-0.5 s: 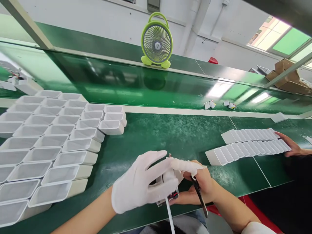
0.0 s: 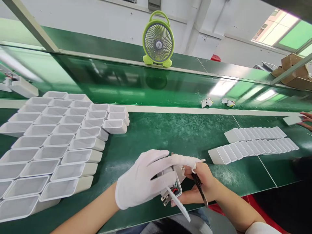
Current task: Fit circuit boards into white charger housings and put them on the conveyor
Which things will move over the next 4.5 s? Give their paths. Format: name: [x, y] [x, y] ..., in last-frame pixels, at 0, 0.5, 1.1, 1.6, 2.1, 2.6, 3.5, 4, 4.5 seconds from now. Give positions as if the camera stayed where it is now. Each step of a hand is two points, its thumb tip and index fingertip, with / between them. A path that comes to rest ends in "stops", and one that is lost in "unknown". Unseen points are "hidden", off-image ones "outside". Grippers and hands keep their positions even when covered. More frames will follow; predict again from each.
white charger housing: [169, 178] [150, 147] [163, 160] [166, 167] [153, 150] [153, 151] [150, 145] [170, 121] [191, 95]
circuit board with white plug cover: [173, 192] [143, 133] [157, 141] [160, 147] [146, 137] [147, 139] [145, 134] [171, 103] [192, 86]
black tweezers: [200, 187] [206, 145] [182, 130] [176, 138] [199, 143] [194, 183] [208, 147] [189, 117] hidden
left hand: [168, 178]/[173, 179] [164, 157]/[155, 149] [174, 172]/[161, 144] [176, 174]/[166, 153] [167, 159]/[160, 151] [166, 153]/[158, 154] [164, 154]/[157, 150] [153, 143]/[142, 122] [133, 128]/[129, 121]
right hand: [173, 209]/[174, 172] [218, 132]/[197, 142] [164, 132]/[176, 141] [164, 136]/[179, 143] [200, 136]/[193, 141] [168, 165]/[162, 164] [189, 143]/[185, 142] [175, 120]/[179, 115] [183, 94]/[187, 87]

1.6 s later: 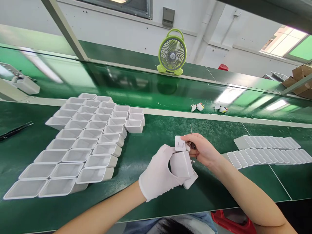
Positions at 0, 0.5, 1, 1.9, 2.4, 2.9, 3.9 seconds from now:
white charger housing: [181, 165] [171, 149] [170, 150] [169, 144] [186, 124] [202, 103] [188, 102]
circuit board with white plug cover: [180, 145] [168, 136] [166, 139] [168, 133] [189, 108] [204, 94] [189, 93]
black tweezers: [191, 140] [215, 144] [209, 180] [222, 148] [202, 121] hidden hidden
white charger housing: [134, 126] [134, 126] [134, 126] [134, 126] [134, 126] [133, 124] [161, 136]
circuit board with white plug cover: [222, 109] [222, 109] [222, 109] [222, 109] [222, 109] [222, 109] [170, 122]
left hand: [189, 173]/[179, 153] [182, 158]/[175, 150] [180, 153]/[172, 154] [180, 153]/[173, 150] [167, 143]/[159, 124] [150, 129]/[145, 122] [164, 142]/[158, 129]
right hand: [180, 137]/[192, 145] [216, 138]/[208, 143] [183, 163]/[179, 161] [203, 145]/[200, 143] [189, 123]/[192, 120] [194, 101]/[197, 95] [177, 128]/[173, 119]

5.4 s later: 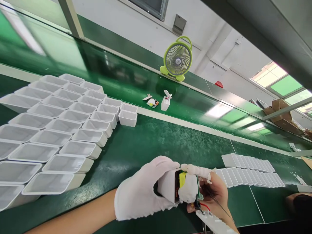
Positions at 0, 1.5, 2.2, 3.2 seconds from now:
black tweezers: hidden [209, 201] [202, 202] [202, 199]
white charger housing: [168, 186] [167, 185] [176, 188] [162, 161]
circuit board with white plug cover: hidden [185, 188] [182, 208] [156, 150]
left hand: [173, 196]/[181, 167] [173, 195]/[178, 168] [176, 191]/[175, 193] [170, 170]/[164, 167]

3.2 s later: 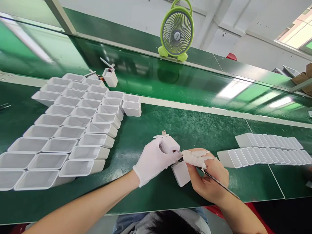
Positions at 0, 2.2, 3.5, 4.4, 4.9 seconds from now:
black tweezers: [212, 177] [205, 169] [195, 167] [207, 160] [220, 159]
white charger housing: [170, 146] [121, 85] stops
circuit board with white plug cover: [162, 135] [120, 75] stops
white charger with open plug cover: [181, 173] [181, 165] [181, 156] [179, 153] [174, 147]
left hand: [179, 153]/[173, 151] [183, 167]/[176, 170] [184, 158]/[181, 165] [184, 167]/[179, 147] [182, 158]/[178, 147]
right hand: [188, 159]/[185, 162] [194, 167]/[193, 172] [180, 165]/[191, 161] [190, 161]/[198, 164] [198, 156]/[201, 152]

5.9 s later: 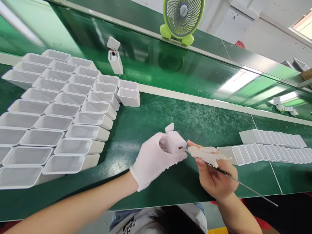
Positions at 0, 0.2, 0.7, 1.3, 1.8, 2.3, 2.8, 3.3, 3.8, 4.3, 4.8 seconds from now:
black tweezers: [229, 176] [227, 180] [218, 182] [220, 186] [231, 186] [224, 163] [230, 158] [224, 188] [218, 184] [213, 179] [210, 177]
white charger with open plug cover: [175, 142] [175, 143] [175, 143] [175, 142] [177, 148] [180, 154] [172, 143] stops
right hand: [194, 158]/[194, 162] [193, 159]/[194, 167] [191, 157]/[188, 162] [188, 157]/[188, 155] [206, 171]/[202, 161] [201, 174]/[199, 164] [205, 153]/[204, 152] [190, 164]/[189, 168] [188, 159]/[183, 162] [185, 155]/[182, 162] [183, 153]/[178, 154]

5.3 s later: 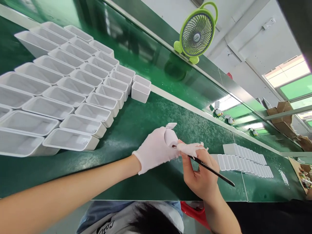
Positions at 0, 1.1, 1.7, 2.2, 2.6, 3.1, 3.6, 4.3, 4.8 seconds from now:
black tweezers: [207, 167] [222, 171] [212, 174] [212, 171] [215, 168] [213, 168] [214, 162] [213, 166] [205, 171]
left hand: [181, 148]/[172, 144] [189, 152]/[176, 142] [184, 146]/[170, 140] [181, 142]/[171, 140] stops
right hand: [184, 152]/[181, 153] [192, 155]/[193, 150] [188, 156]/[187, 151] [186, 150]/[187, 146] [187, 149]/[190, 148] [186, 149]/[187, 144] [185, 146]/[185, 140] [183, 143]/[183, 145] [180, 145]/[179, 145]

